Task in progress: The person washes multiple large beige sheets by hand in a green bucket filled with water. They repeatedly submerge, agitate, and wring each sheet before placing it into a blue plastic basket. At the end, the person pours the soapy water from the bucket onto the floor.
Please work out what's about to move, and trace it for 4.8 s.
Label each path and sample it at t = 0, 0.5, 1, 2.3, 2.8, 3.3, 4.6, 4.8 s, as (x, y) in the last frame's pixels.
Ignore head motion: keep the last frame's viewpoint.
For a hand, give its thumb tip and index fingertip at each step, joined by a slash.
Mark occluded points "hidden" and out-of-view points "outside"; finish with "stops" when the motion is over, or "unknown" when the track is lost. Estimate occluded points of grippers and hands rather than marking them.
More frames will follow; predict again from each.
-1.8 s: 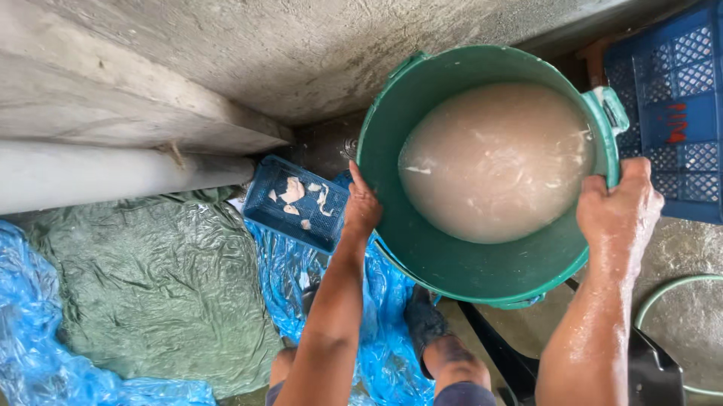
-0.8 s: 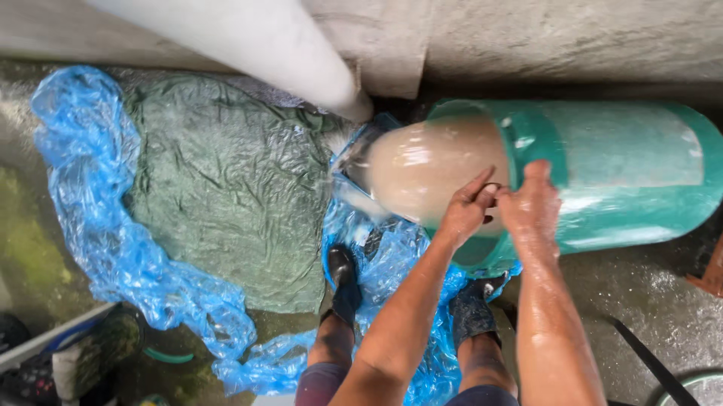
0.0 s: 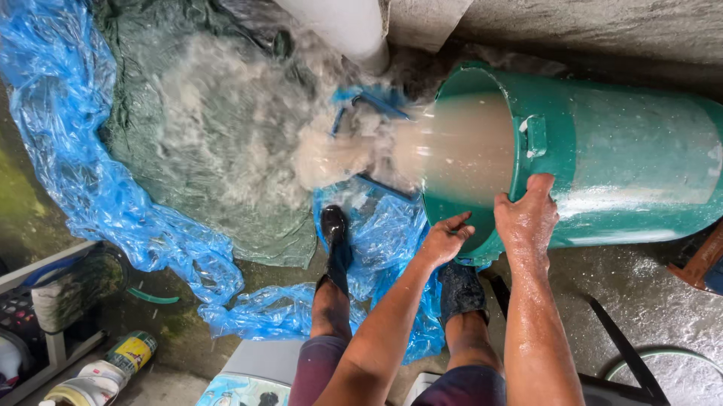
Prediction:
large green bucket: (571, 164) (553, 166) (547, 176) (520, 172) (525, 193) (512, 183) (425, 155) (417, 154)
small blue mesh tray: (373, 141) (373, 141) (373, 141) (373, 141) (373, 141) (373, 141) (324, 151) (340, 156)
left hand: (471, 228)/(467, 212) (462, 253)/(470, 231) (468, 253)/(459, 239) (458, 230)/(441, 180) (450, 228)/(433, 192) (432, 217)/(417, 179) (326, 182)/(305, 163) (325, 178)/(308, 154)
right hand: (505, 196)/(533, 182) (472, 205)/(497, 202) (455, 219)/(476, 220) (466, 206)/(459, 217) (562, 220)/(598, 216) (515, 183)/(540, 168) (404, 162)/(415, 160) (402, 150)/(413, 146)

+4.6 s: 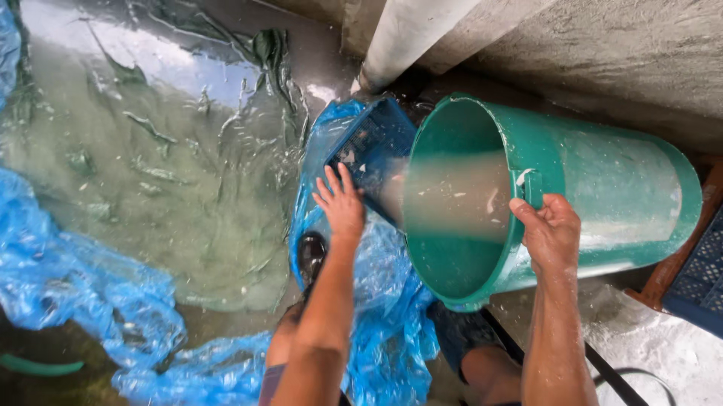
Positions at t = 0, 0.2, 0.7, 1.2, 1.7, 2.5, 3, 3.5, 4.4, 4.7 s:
large green bucket: (548, 201) (557, 210) (553, 206) (548, 174) (536, 170) (509, 171) (508, 171) (497, 164) (490, 153) (491, 152)
small blue mesh tray: (373, 158) (372, 155) (387, 147) (396, 146) (392, 181) (371, 158) (375, 156) (372, 159) (373, 153) (378, 150)
left hand: (364, 194)/(343, 168) (351, 184)/(334, 152) (397, 185)/(352, 147) (400, 176)/(351, 158) (358, 223)/(348, 210) (408, 193)/(394, 187) (409, 190)/(399, 182) (403, 191)/(395, 184) (406, 179)/(395, 177) (404, 182)/(400, 176)
right hand: (517, 203)/(528, 202) (524, 190)/(534, 187) (552, 163)/(564, 167) (519, 123)/(538, 127) (524, 120)/(546, 123) (512, 139)/(527, 145) (498, 159)/(511, 157) (469, 171)/(482, 164) (444, 174)/(457, 165) (437, 167)/(449, 162)

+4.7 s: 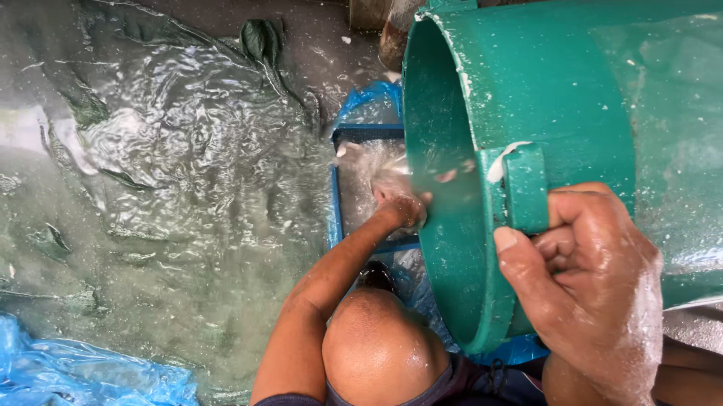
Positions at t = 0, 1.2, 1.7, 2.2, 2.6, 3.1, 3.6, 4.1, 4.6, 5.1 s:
large green bucket: (565, 158) (570, 160) (587, 177) outside (642, 220) stops
small blue mesh tray: (373, 188) (377, 190) (340, 329) stops
crumpled blue plastic sheet: (416, 288) (416, 288) (416, 288) (416, 288) (416, 288) (486, 393) (470, 377) (402, 405) outside outside
small whitish scrap: (393, 77) (393, 77) (393, 77) (393, 77) (393, 77) (393, 77) (393, 77) (393, 77) (373, 155) (391, 134)
left hand: (419, 206)/(412, 195) (430, 196)/(402, 182) (447, 228)/(439, 202) outside (656, 280)/(659, 247) (490, 259)/(493, 242) (469, 263)/(471, 246) (340, 227)/(340, 227) (241, 210)/(239, 200) (208, 252)/(185, 236)
right hand: (505, 235)/(532, 222) (503, 242)/(541, 221) (605, 277)/(647, 254) outside unknown

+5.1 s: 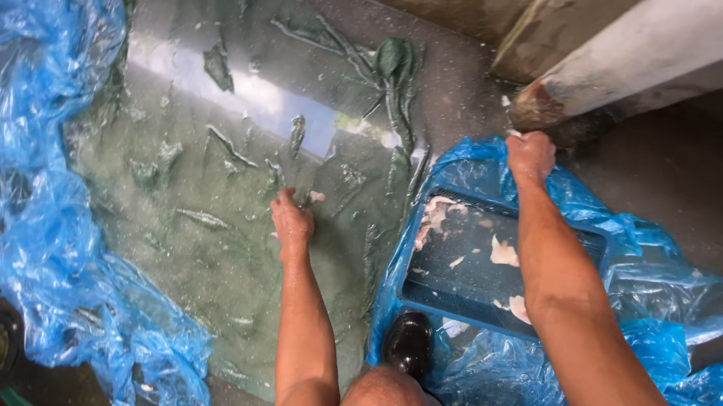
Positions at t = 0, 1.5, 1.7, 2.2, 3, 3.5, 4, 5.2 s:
left hand: (312, 207)/(296, 187) (325, 214)/(323, 194) (298, 226)/(287, 215) (295, 226)/(281, 212) (441, 240)/(445, 234) (501, 301)/(500, 298) outside outside
right hand: (512, 140)/(523, 141) (459, 232)/(457, 226) (443, 233)/(442, 225) (404, 230)/(405, 220) (464, 238)/(465, 230) (531, 295)/(532, 290) outside outside

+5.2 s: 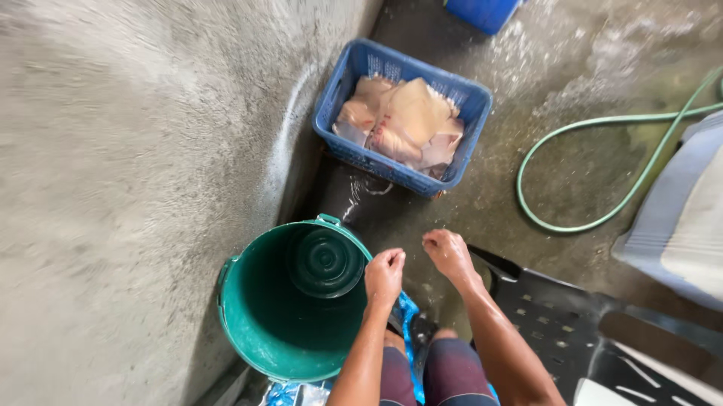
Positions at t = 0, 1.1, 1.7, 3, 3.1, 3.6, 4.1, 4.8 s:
blue basket of beige sheets: (402, 117) (402, 117) (402, 117) (402, 117) (402, 117) (402, 117) (402, 117) (415, 140)
left hand: (402, 255)/(399, 252) (374, 188)/(374, 187) (373, 187)/(374, 186) outside outside (332, 263)/(333, 261) (379, 188)/(374, 191) (393, 162)/(369, 177)
right hand: (427, 243)/(425, 236) (379, 193)/(381, 192) (380, 189)/(383, 186) outside outside (353, 218)/(353, 212) (450, 134)/(452, 127) (449, 89)/(453, 72)

